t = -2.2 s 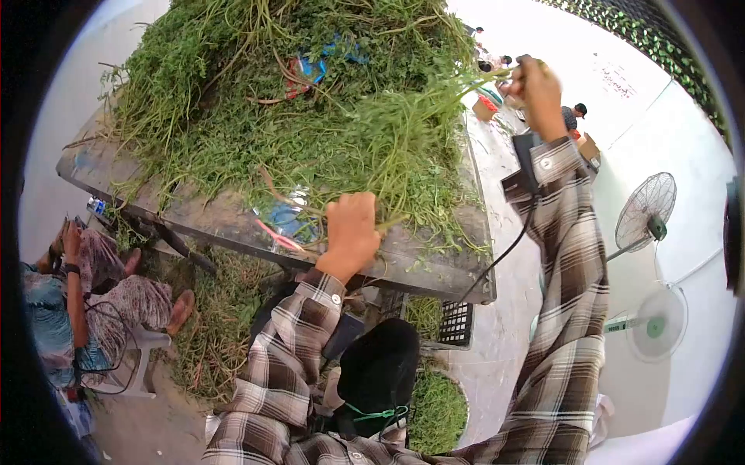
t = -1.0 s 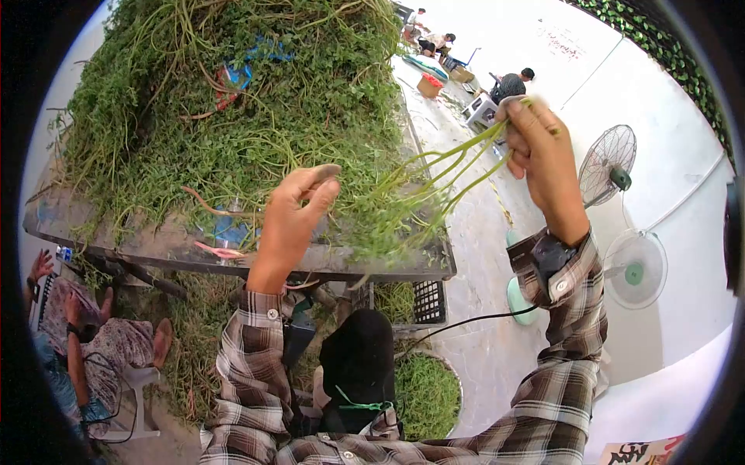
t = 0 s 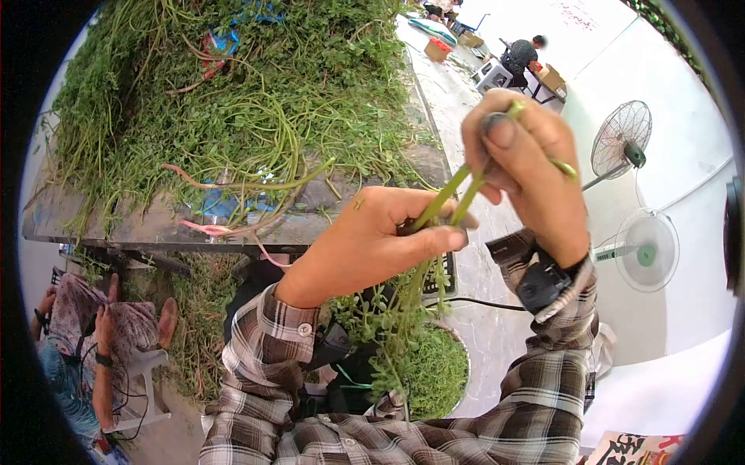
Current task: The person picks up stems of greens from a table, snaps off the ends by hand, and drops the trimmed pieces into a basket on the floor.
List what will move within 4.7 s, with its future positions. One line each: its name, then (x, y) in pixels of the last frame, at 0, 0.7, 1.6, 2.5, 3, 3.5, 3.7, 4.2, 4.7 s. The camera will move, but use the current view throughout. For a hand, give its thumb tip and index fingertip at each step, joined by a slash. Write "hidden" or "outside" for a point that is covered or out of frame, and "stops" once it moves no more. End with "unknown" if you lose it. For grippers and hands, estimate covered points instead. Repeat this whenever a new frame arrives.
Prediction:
bunch of branching green stems: (431, 227) (385, 205) (360, 190) (307, 178) (329, 184) (339, 187) (272, 169) (298, 178) (284, 177)
left hand: (455, 237)/(456, 226) (403, 186)/(407, 197) (384, 178)/(375, 193) (308, 149)/(325, 170) (333, 160)/(346, 178) (339, 161)/(354, 179) (261, 142)/(286, 153) (284, 145)/(307, 161) (273, 146)/(289, 158)
right hand: (496, 117)/(474, 147) (394, 231)/(397, 215) (411, 185)/(412, 184) (367, 249)/(358, 243) (405, 205)/(402, 208) (434, 191)/(430, 196) (473, 184)/(464, 188) (354, 231)/(340, 216) (351, 233)/(343, 235)

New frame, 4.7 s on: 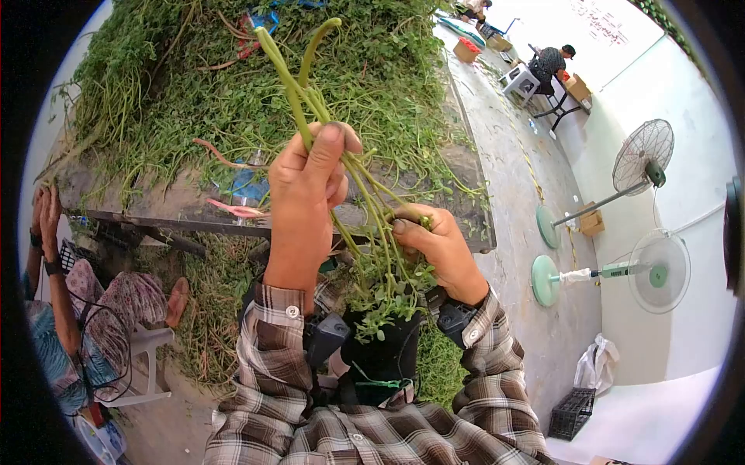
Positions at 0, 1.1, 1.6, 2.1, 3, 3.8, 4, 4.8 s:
bunch of branching green stems: (335, 163) (334, 159) (335, 159) (380, 175) (385, 181) (387, 183) (369, 173) (408, 196)
left hand: (333, 128)/(347, 143) (331, 128)/(345, 140) (332, 128)/(345, 138) (393, 160)/(398, 178) (383, 143)/(396, 161) (364, 137)/(382, 153) (351, 134)/(373, 150) (402, 170)/(412, 191)
right hand: (395, 227)/(386, 228) (430, 228)/(415, 236) (393, 256)/(368, 255) (385, 271)/(387, 264) (454, 338)/(461, 330) (436, 289)/(449, 243) (385, 276)/(382, 238) (375, 285)/(378, 278)

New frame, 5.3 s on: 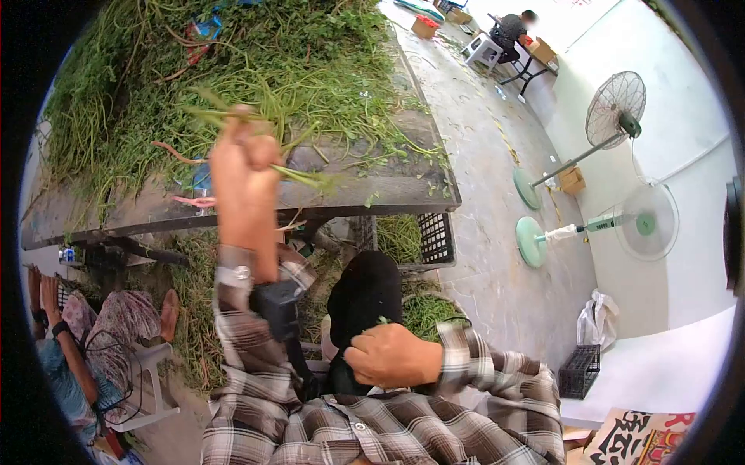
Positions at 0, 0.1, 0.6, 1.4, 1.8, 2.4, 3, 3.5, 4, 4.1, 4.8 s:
bunch of branching green stems: (258, 145) (242, 139) (330, 140) (353, 162) (365, 164) (324, 157) (335, 151) (342, 148) (344, 161) (348, 159) (356, 157)
left hand: (244, 111)/(260, 115) (220, 108)/(235, 111) (320, 122)/(341, 127) (363, 154)/(376, 168) (361, 162)/(372, 158) (330, 145)/(336, 155) (335, 146)/(344, 144) (339, 143)/(344, 141) (347, 160)/(348, 161) (352, 157)/(355, 157) (353, 164)/(353, 153)
right hand: (364, 352)/(372, 344) (399, 325)/(406, 317) (459, 298)/(455, 290) (379, 197)/(372, 206) (397, 187)/(403, 199) (466, 135)/(460, 140) (343, 161)/(333, 161) (359, 164)/(352, 177) (487, 127)/(474, 130) (410, 161)/(396, 166) (366, 186)/(359, 193)

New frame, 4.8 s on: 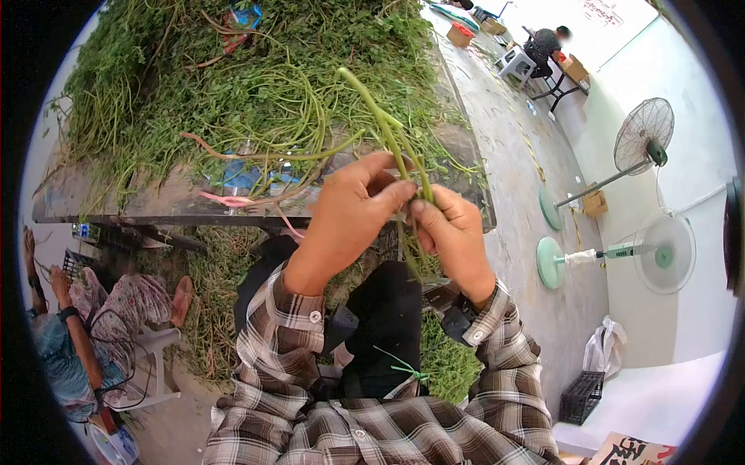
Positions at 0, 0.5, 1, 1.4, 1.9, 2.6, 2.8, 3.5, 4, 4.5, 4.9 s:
bunch of branching green stems: (407, 174) (415, 192) (512, 273) (504, 246) hidden hidden hidden hidden hidden hidden hidden
long green stem with pinkish root: (270, 157) (270, 157) (270, 157) (270, 157) (270, 157) (270, 157) (270, 157) (270, 157) (270, 157) (283, 139) outside
left hand: (404, 183)/(404, 170) (428, 196)/(411, 156) (461, 247)/(464, 229) (427, 183)/(432, 180) (395, 160)/(403, 159) (394, 169)/(402, 167) (387, 157)/(396, 155) (405, 188)/(399, 209) (388, 165)/(401, 185) (325, 135)/(352, 147) (314, 131)/(342, 142)
right hand: (414, 207)/(406, 212) (509, 216)/(501, 218) (513, 270)/(504, 268) (511, 247)/(509, 244) (486, 172)/(484, 162) (452, 122)/(450, 122) (432, 138)/(429, 135) (422, 171)/(399, 144) (433, 138)/(426, 123) (330, 145)/(330, 140) (449, 9)/(434, 23)

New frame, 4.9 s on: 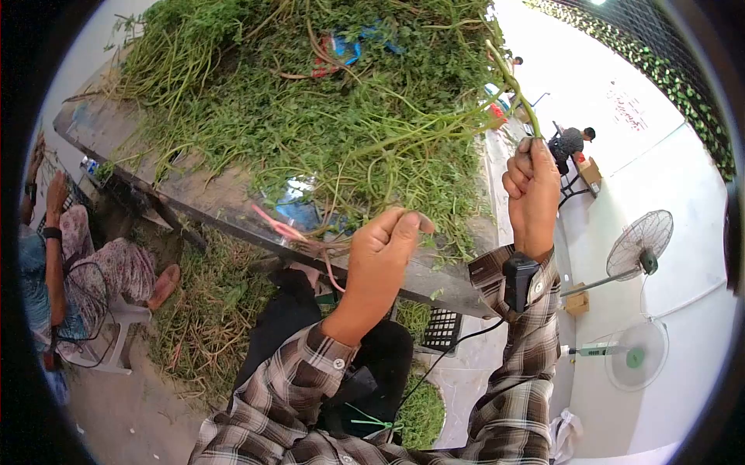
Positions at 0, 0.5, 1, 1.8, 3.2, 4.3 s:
long green stem with pinkish root: (518, 93) (509, 117) (426, 169) (540, 205) (437, 211) (455, 220)
left hand: (417, 214)/(431, 229) (419, 204)/(418, 198) (424, 195)/(414, 200) (364, 162)/(381, 173) (429, 237)/(427, 226) (438, 250)/(453, 235)
right hand: (537, 141)/(522, 148) (534, 165)/(519, 177) (487, 236)/(485, 233) (552, 262)/(541, 271) (473, 179)/(454, 207) (461, 217)/(460, 212)

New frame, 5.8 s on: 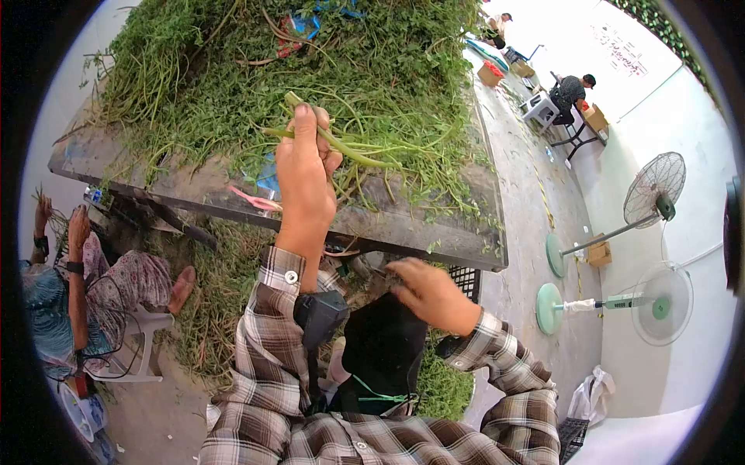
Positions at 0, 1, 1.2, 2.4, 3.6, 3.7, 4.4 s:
long green stem with pinkish root: (329, 139) (363, 149) (369, 145) (356, 190) (312, 182) (351, 187) (372, 195)
left hand: (299, 108)/(327, 124) (350, 124)/(365, 165) (356, 125)/(373, 162) (329, 139)/(349, 159) (288, 125)/(306, 146) (334, 136)/(346, 159) (381, 153)/(381, 175)
right hand: (398, 289)/(393, 272) (422, 123)/(417, 113) (434, 117)/(430, 107) (486, 100)/(479, 106) (540, 189)/(533, 186) (532, 183)/(524, 181) (435, 192)/(424, 185)

